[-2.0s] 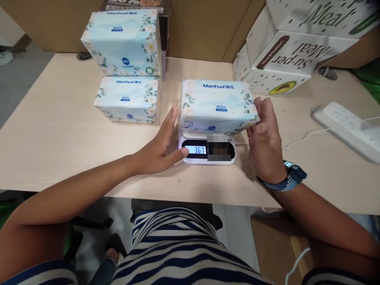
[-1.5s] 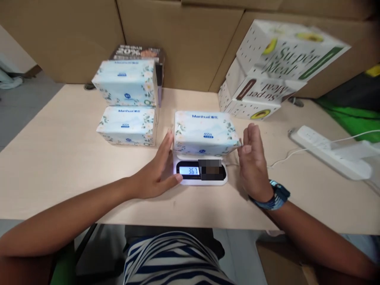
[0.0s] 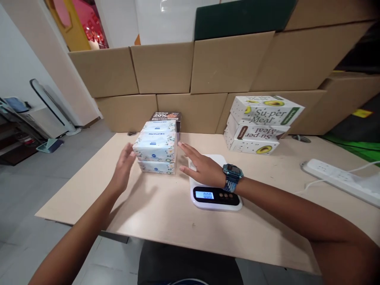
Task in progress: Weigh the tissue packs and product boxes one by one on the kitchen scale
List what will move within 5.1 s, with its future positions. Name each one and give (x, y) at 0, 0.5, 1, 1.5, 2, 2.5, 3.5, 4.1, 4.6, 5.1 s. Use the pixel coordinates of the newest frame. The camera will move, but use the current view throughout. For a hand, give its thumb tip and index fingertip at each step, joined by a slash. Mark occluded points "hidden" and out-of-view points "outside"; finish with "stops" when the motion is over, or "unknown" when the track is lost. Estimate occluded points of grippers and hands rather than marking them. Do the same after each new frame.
avocado Super Meal box: (266, 111) (268, 104) (243, 149) (223, 159) (223, 157) (223, 156) (223, 156) (191, 184) (152, 217) (150, 187)
left hand: (133, 152)/(132, 141) (270, 97)/(253, 93) (213, 162)/(221, 153) (194, 172)/(202, 158) (186, 170)/(194, 158) (183, 169)/(194, 159) (186, 167)/(198, 159) unknown
right hand: (180, 168)/(175, 143) (324, 87)/(290, 92) (294, 162)/(271, 138) (263, 183)/(247, 160) (269, 183)/(257, 159) (270, 179)/(261, 158) (270, 178)/(261, 158) unknown

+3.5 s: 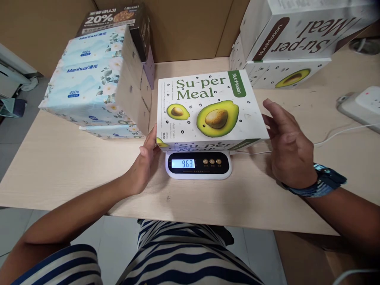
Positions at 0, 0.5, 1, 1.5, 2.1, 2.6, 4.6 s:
avocado Super Meal box: (208, 111) (153, 164) (108, 207) (104, 168) (104, 162) stops
chocolate Super Meal box: (306, 28) (306, 28) (306, 28) (306, 28) (306, 28) outside (208, 112)

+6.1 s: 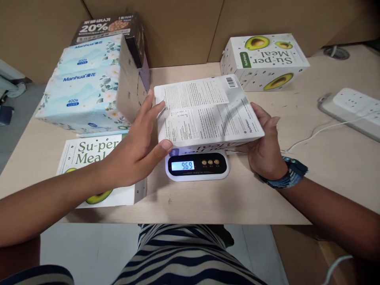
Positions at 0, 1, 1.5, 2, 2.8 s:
chocolate Super Meal box: (207, 114) (203, 116) hidden hidden (67, 193)
left hand: (172, 153)/(169, 101) (178, 154)/(162, 96) unknown
right hand: (273, 118)/(245, 102) (263, 89)/(216, 111) unknown

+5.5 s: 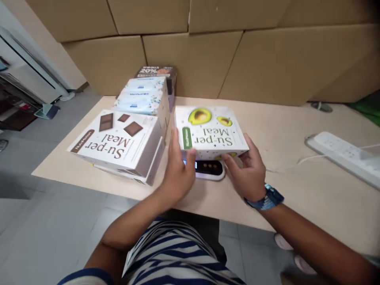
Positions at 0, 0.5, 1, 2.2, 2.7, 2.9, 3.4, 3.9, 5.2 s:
avocado Super Meal box: (209, 133) (202, 141) (204, 133) (210, 127) (210, 132) (211, 132) (211, 129) stops
left hand: (198, 164)/(178, 131) (136, 182)/(79, 166) unknown
right hand: (220, 159)/(242, 135) (213, 161)/(223, 144) (210, 156)/(222, 143) (215, 155)/(235, 130) (215, 161)/(230, 141) (216, 161)/(227, 146) (221, 164)/(246, 129) (222, 162)/(244, 128) (222, 162)/(242, 126)

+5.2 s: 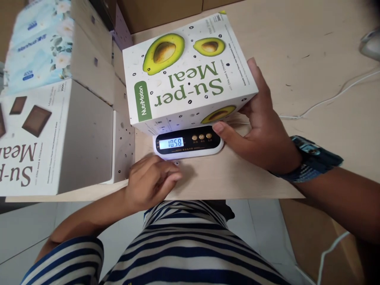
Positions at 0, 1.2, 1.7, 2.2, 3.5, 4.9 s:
left hand: (180, 173)/(180, 169) (132, 138)/(163, 117) (139, 144)/(160, 115) (139, 142)/(161, 121) (136, 135)/(151, 112) (135, 137)/(145, 109)
right hand: (212, 132)/(242, 53) (210, 126)/(224, 79) (211, 125)/(222, 82) (222, 126)/(226, 77) (296, 96)/(265, 51) (319, 88)/(281, 51)

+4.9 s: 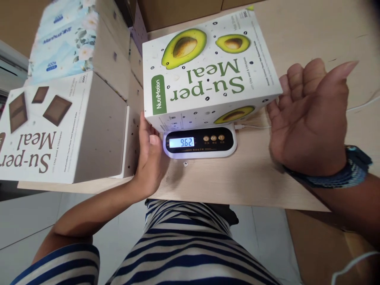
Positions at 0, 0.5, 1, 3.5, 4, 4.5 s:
avocado Super Meal box: (209, 70) hidden outside (205, 84) (208, 79) (203, 80)
left hand: (150, 131)/(160, 105) outside/(129, 160) unknown

